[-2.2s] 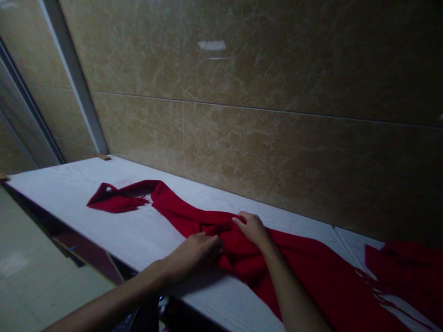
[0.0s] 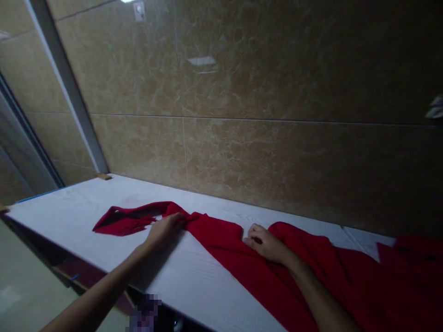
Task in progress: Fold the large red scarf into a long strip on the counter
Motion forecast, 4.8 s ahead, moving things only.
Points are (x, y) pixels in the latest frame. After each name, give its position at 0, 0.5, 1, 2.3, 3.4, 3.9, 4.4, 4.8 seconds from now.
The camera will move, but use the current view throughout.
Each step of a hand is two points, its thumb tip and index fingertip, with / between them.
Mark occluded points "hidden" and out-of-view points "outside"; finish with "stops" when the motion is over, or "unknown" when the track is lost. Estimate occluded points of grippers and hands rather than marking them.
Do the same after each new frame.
large red fringed scarf: (267, 277) (264, 269) (265, 271) (263, 277) (264, 252) (262, 276) (261, 274) (265, 279)
right hand: (243, 239)/(248, 247) (252, 223)/(252, 229) (249, 232)/(250, 234) (263, 222)/(263, 225) (233, 229)/(228, 223) (232, 234)/(232, 235) (233, 226)/(231, 228) (234, 231)/(236, 233)

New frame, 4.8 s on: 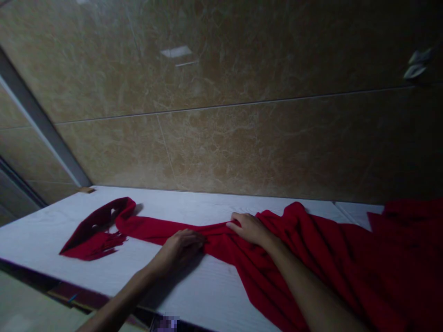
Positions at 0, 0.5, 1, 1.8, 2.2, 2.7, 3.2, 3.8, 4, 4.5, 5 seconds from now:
large red fringed scarf: (263, 267) (258, 264) (259, 265) (308, 247) (300, 245) (302, 244) (301, 249) (304, 251) (305, 251) (314, 253) (310, 254)
left hand: (202, 243)/(208, 246) (189, 257)/(190, 266) (191, 275)/(186, 291) (298, 294)/(301, 259) (224, 252)/(232, 253) (219, 242)/(220, 245) (200, 268)/(196, 279) (206, 265)/(208, 270) (223, 266)/(232, 253) (285, 291)/(297, 261) (220, 257)/(226, 252)
right hand: (228, 225)/(231, 227) (240, 210)/(242, 212) (243, 210)/(245, 212) (240, 217)/(236, 208) (238, 219)/(234, 211) (239, 217)/(235, 216) (241, 211)/(245, 213) (242, 213)/(244, 212) (241, 212)/(241, 208) (235, 218)/(232, 210) (238, 220)/(238, 222)

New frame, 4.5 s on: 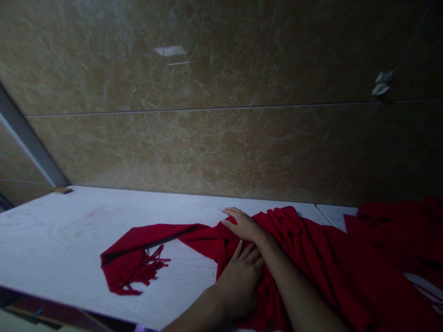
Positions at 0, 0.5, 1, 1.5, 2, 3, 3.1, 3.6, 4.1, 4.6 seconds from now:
left hand: (266, 293)/(279, 262) (204, 260)/(211, 256) (206, 243)/(213, 246) (184, 283)/(189, 291) (188, 293)/(199, 285) (220, 272)/(232, 264) (185, 253)/(192, 241) (155, 222)/(155, 234) (165, 243)/(170, 236) (168, 252)/(177, 247)
right hand: (222, 221)/(220, 212) (225, 223)/(225, 224) (223, 224)/(227, 226) (239, 207)/(241, 209) (237, 214)/(238, 214) (212, 229)/(210, 229) (211, 233)/(210, 230) (216, 227)/(218, 231) (216, 230)/(217, 232) (217, 224)/(219, 227)

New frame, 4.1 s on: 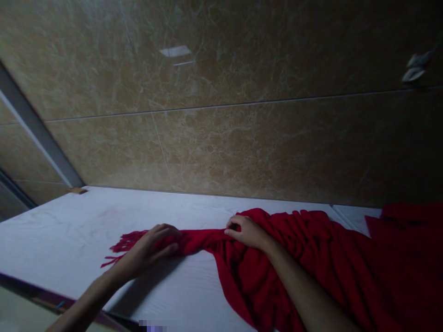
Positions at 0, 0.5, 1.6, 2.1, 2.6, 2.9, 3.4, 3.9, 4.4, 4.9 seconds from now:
large red fringed scarf: (308, 256) (308, 256) (314, 260) (303, 258) (302, 254) (298, 256) (296, 256) (295, 256) (300, 258) (299, 260)
left hand: (174, 245)/(178, 237) (177, 254)/(186, 249) (204, 318)/(211, 324) (217, 270)/(222, 271) (263, 302)/(271, 283) (233, 313)/(251, 267) (218, 272)/(230, 265) (229, 286)/(220, 289) (213, 246)/(211, 224) (193, 218)/(192, 222)
right hand: (225, 232)/(226, 233) (226, 226)/(228, 229) (240, 213)/(239, 214) (246, 209)/(246, 211) (233, 225)/(227, 216) (236, 221)/(230, 216) (237, 211)/(236, 214) (239, 209)/(243, 214) (241, 206)/(241, 208) (248, 199)/(247, 200)

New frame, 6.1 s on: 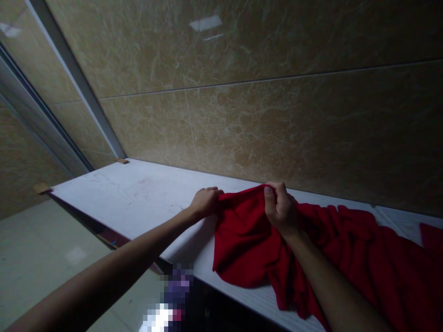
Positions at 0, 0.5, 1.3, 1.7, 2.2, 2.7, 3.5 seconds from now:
large red fringed scarf: (336, 251) (342, 259) (345, 259) (344, 257) (341, 256) (341, 254) (340, 262)
left hand: (221, 202)/(223, 200) (208, 186)/(214, 188) unknown
right hand: (267, 188)/(262, 187) (284, 182)/(280, 182) (269, 186)/(264, 183) (269, 187)/(264, 186) (268, 187)/(262, 190) (263, 189)/(257, 193) (261, 193)/(257, 197)

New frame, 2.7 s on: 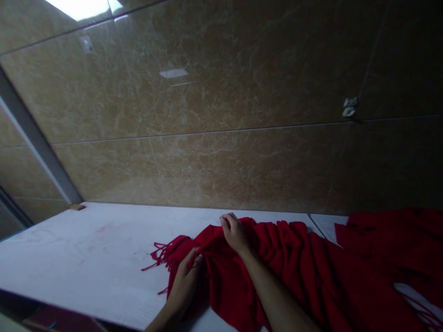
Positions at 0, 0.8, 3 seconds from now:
large red fringed scarf: (280, 266) (273, 275) (158, 254)
left hand: (206, 253)/(210, 254) (198, 250)/(204, 249) (135, 244)/(147, 232)
right hand: (222, 218)/(219, 223) (220, 223)/(218, 226) (234, 331)/(236, 305)

